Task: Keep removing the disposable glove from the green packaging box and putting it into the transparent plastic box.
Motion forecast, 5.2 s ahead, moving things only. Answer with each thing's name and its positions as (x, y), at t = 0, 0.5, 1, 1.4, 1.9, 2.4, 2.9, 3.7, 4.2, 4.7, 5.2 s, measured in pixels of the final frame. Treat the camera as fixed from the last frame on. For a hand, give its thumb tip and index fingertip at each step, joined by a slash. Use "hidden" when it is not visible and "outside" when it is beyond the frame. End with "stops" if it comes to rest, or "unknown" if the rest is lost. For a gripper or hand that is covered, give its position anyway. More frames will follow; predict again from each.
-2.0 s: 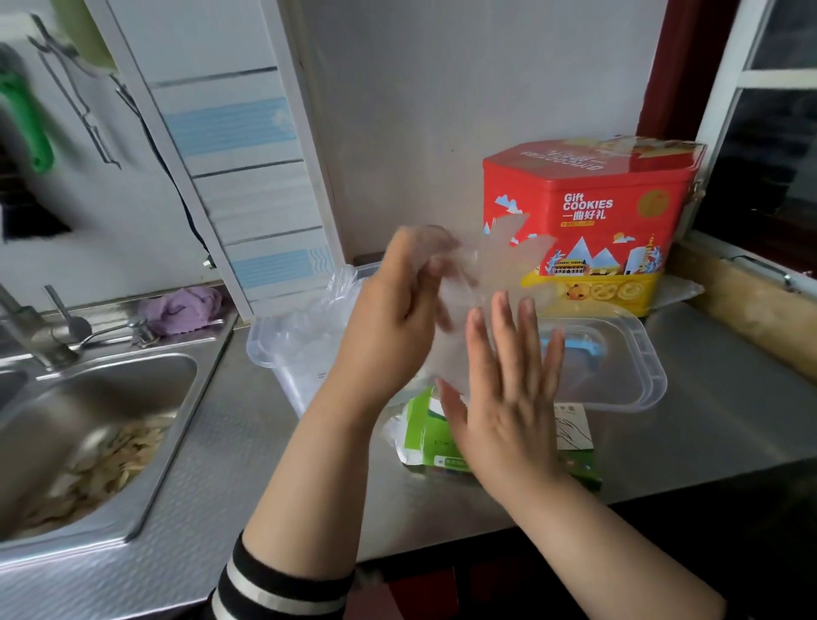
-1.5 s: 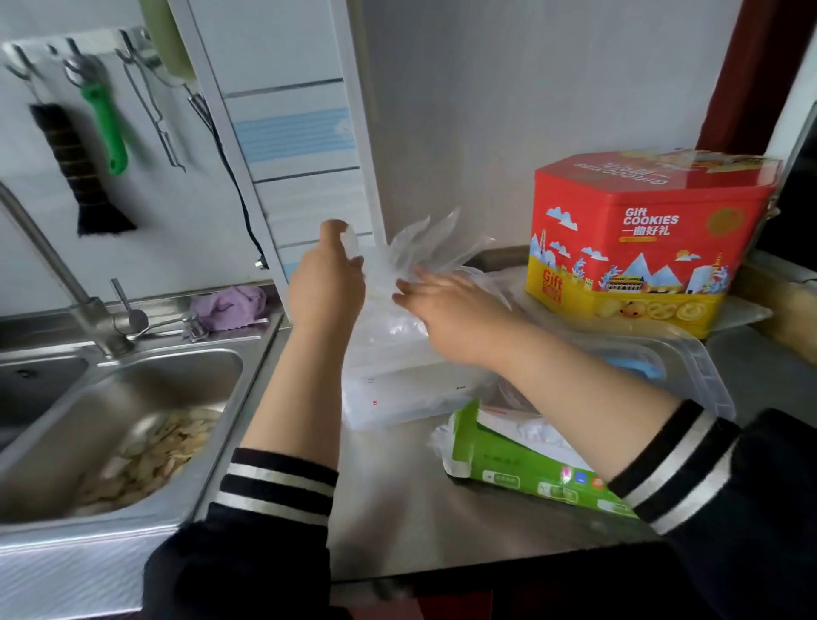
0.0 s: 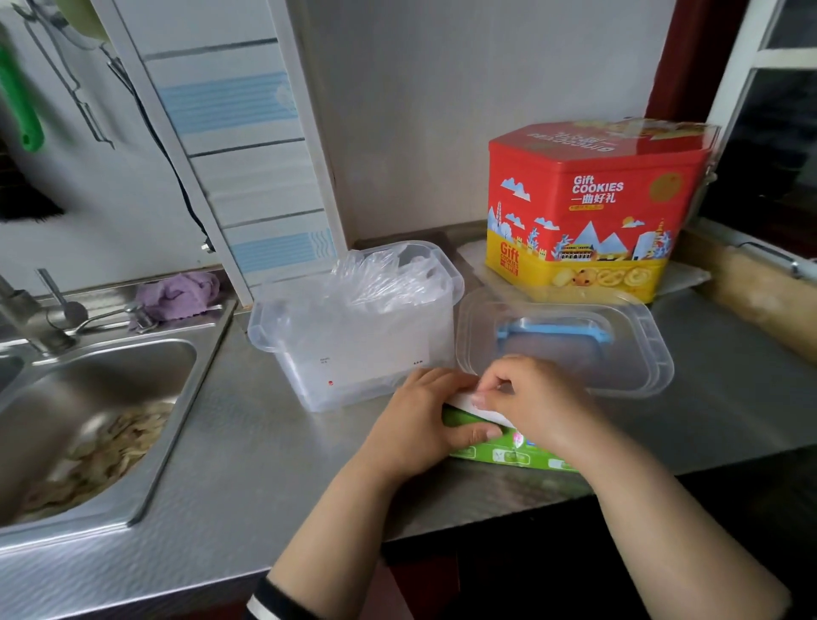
clear disposable glove: (480, 403) (524, 344) (461, 304) (444, 207) (340, 267) (341, 280) (377, 286) (377, 286) (377, 286) (377, 286) hidden
clear disposable glove: hidden hidden hidden hidden hidden hidden hidden (483, 400) (503, 388) (511, 377) (499, 283)
green glove packaging box: (500, 435) (523, 435) (483, 424) (483, 424) (483, 424) (483, 424) (483, 424) (502, 435) (506, 435) (515, 438) (500, 431)
left hand: (501, 433)/(483, 383) (496, 435)/(482, 388) (426, 241)/(496, 296) (402, 217)/(417, 158) (286, 276)/(303, 227) (300, 309)/(305, 262) (298, 250)/(280, 221) (493, 429)/(488, 376) (488, 431)/(485, 392) (500, 448)/(493, 391) (415, 295)/(483, 327)
right hand: (470, 393)/(479, 398) (547, 282)/(550, 289) (512, 321)/(509, 301) (423, 357)/(453, 267) (325, 290)/(350, 294) (324, 298)/(360, 300) (359, 258)/(382, 282) (477, 391)/(477, 398) (504, 346)/(493, 359) (508, 350)/(510, 349) (534, 312)/(533, 277)

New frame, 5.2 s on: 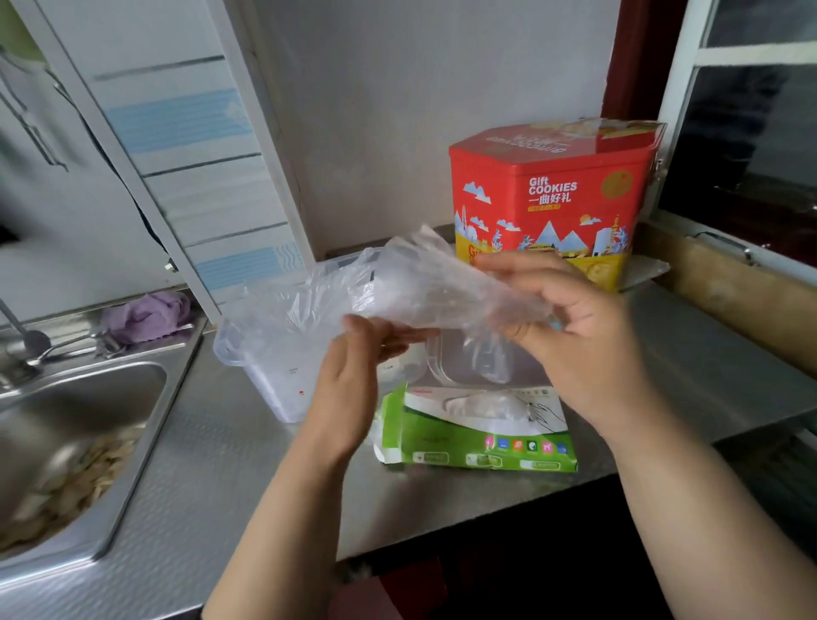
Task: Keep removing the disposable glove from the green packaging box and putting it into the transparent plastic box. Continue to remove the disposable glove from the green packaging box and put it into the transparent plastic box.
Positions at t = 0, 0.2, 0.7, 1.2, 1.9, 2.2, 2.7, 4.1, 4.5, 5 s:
clear disposable glove: (440, 291) (420, 333) (437, 362) (432, 340) (304, 284) (314, 300) (330, 290) stops
clear disposable glove: hidden hidden hidden hidden hidden hidden hidden (466, 399) (501, 291) (447, 278)
green glove packaging box: (479, 431) (479, 431) (479, 431) (479, 431) (479, 431) (479, 431) (479, 431) (482, 446) (492, 436) (451, 430)
left hand: (357, 309)/(438, 334) (402, 276)/(444, 320) (418, 314)/(416, 317) (392, 271)/(385, 252) (254, 279)/(277, 259) (283, 329)/(296, 316) (274, 261)/(288, 253) (461, 448)/(452, 400) (461, 449)/(458, 391) (350, 265)/(424, 296)
right hand: (484, 317)/(477, 283) (450, 374)/(440, 324) (453, 319)/(459, 333) (446, 239)/(456, 283) (318, 282)/(327, 295) (328, 315)/(341, 314) (355, 251)/(356, 273) (450, 386)/(466, 401) (542, 272)/(519, 266) (460, 283)/(450, 268)

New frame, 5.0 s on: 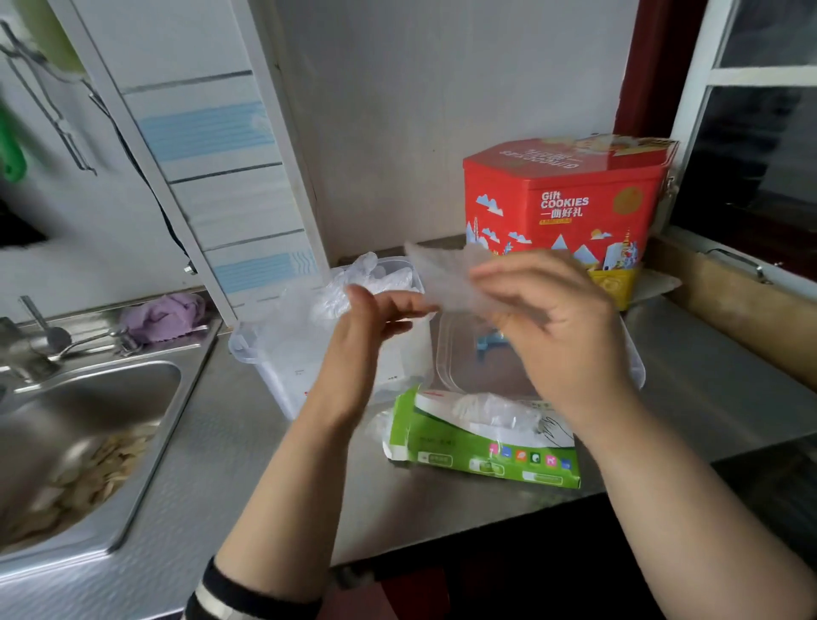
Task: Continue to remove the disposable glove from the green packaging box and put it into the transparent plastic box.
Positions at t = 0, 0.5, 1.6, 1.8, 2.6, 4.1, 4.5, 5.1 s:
clear disposable glove: (462, 288) (461, 269) (318, 295) (329, 300) (354, 300) stops
clear disposable glove: hidden hidden hidden hidden hidden (473, 412) (479, 390) (501, 372)
green glove packaging box: (485, 438) (485, 438) (485, 438) (485, 438) (485, 438) (499, 448) (510, 450) (512, 447)
left hand: (370, 273)/(437, 304) (400, 242)/(409, 255) (286, 288)/(283, 260) (297, 316)/(305, 307) (415, 339)/(422, 328) (496, 446)/(479, 405) (502, 446)/(478, 410) (500, 441)/(473, 409)
right hand: (475, 293)/(465, 278) (439, 356)/(455, 305) (288, 306)/(321, 325) (294, 310)/(331, 335) (448, 405)/(458, 396) (464, 385)/(472, 393) (477, 360)/(480, 367) (541, 337)/(514, 344)

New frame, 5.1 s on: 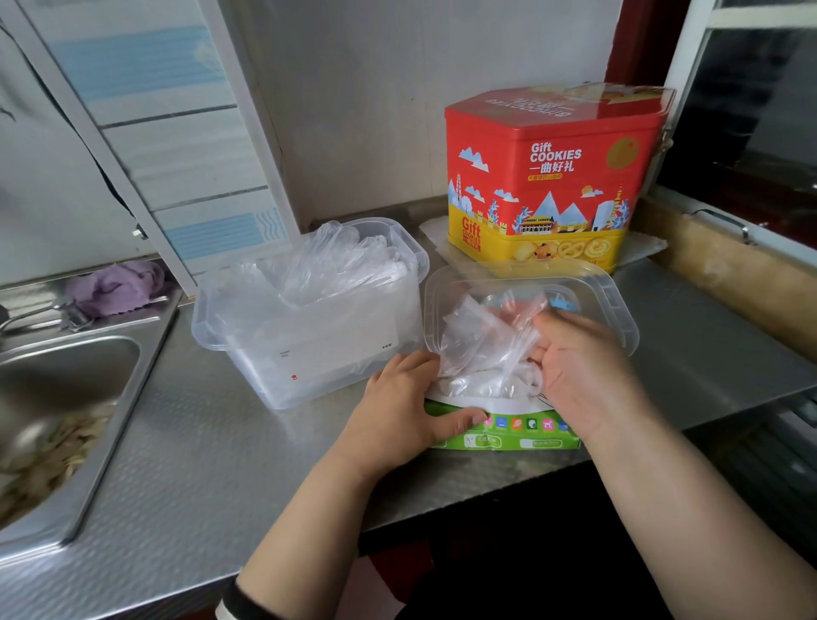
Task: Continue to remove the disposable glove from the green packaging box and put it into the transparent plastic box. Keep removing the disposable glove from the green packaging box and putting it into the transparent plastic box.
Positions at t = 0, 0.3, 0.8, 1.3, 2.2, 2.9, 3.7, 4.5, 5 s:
clear disposable glove: (488, 340) (496, 339) (513, 353) (509, 355) (477, 329) (439, 286) (298, 234) (290, 276) (313, 267)
green glove packaging box: (498, 417) (499, 415) (495, 422) (504, 424) (471, 414) (471, 414) (471, 414) (471, 414) (491, 420)
left hand: (487, 413)/(457, 380) (489, 414)/(456, 373) (470, 362)/(491, 348) (508, 377)/(480, 371) (453, 283)/(472, 277) (421, 145)/(395, 160) (225, 172)/(221, 213) (255, 260)/(236, 252) (469, 379)/(455, 339)
right hand: (530, 302)/(502, 310) (550, 295)/(517, 303) (564, 310)/(525, 325) (570, 312)/(516, 321) (481, 361)/(508, 362) (473, 332)/(502, 280) (332, 227)/(341, 212) (283, 229)/(342, 270) (446, 412)/(449, 378)

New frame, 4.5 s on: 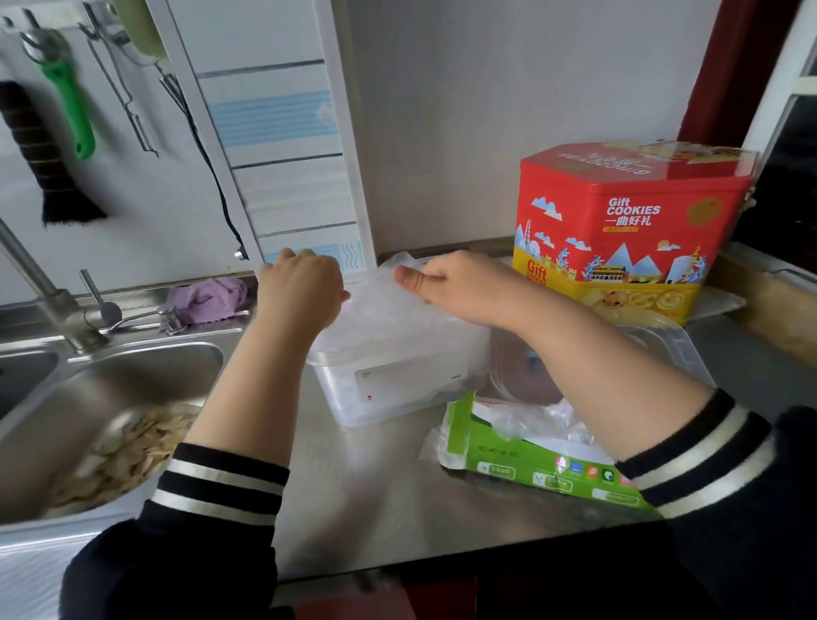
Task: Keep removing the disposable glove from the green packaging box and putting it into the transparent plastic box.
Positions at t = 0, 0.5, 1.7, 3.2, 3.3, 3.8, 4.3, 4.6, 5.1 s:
clear disposable glove: (377, 304) (398, 299) (398, 299) hidden hidden hidden hidden hidden hidden
clear disposable glove: (543, 422) (545, 416) (617, 324) (407, 253) (390, 277) (398, 301) (426, 306) stops
green glove packaging box: (543, 454) (561, 463) (565, 460) (544, 444) (544, 444) (544, 444) (544, 444) (544, 444) (561, 457)
left hand: (345, 287)/(328, 279) (549, 419)/(529, 378) (543, 442)/(530, 397) (356, 236)/(355, 221) (342, 253)/(337, 228) (379, 324)/(378, 310) (392, 273)/(399, 272) (537, 406)/(519, 375) (547, 452)/(536, 410)
right hand: (388, 265)/(426, 304) (519, 450)/(520, 416) (721, 235)/(659, 273) (378, 342)/(378, 270) (368, 334)/(378, 297) (365, 336)/(386, 333) (468, 253)/(469, 242) (507, 430)/(521, 421) (527, 411)/(536, 421)

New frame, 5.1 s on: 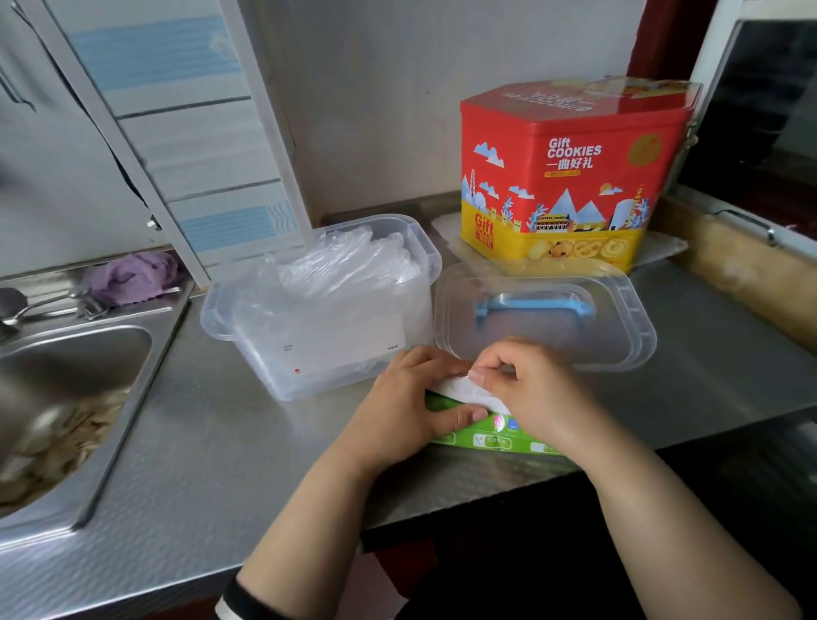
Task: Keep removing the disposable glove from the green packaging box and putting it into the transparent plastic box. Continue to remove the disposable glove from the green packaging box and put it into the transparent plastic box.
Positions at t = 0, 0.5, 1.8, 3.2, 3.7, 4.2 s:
clear disposable glove: (467, 386) (479, 380) (516, 319) (531, 353) (486, 344) (482, 360)
green glove packaging box: (488, 419) (495, 420) (516, 414) (494, 427) stops
left hand: (486, 411)/(477, 369) (488, 413)/(475, 372) (484, 412)/(477, 374) (485, 309)/(525, 341) (467, 292)/(464, 310) (478, 264)/(457, 296)
right hand: (467, 371)/(475, 381) (461, 372)/(465, 371) (548, 253)/(532, 275) (596, 295)/(566, 320) (485, 357)/(520, 285) (460, 420)/(497, 314)

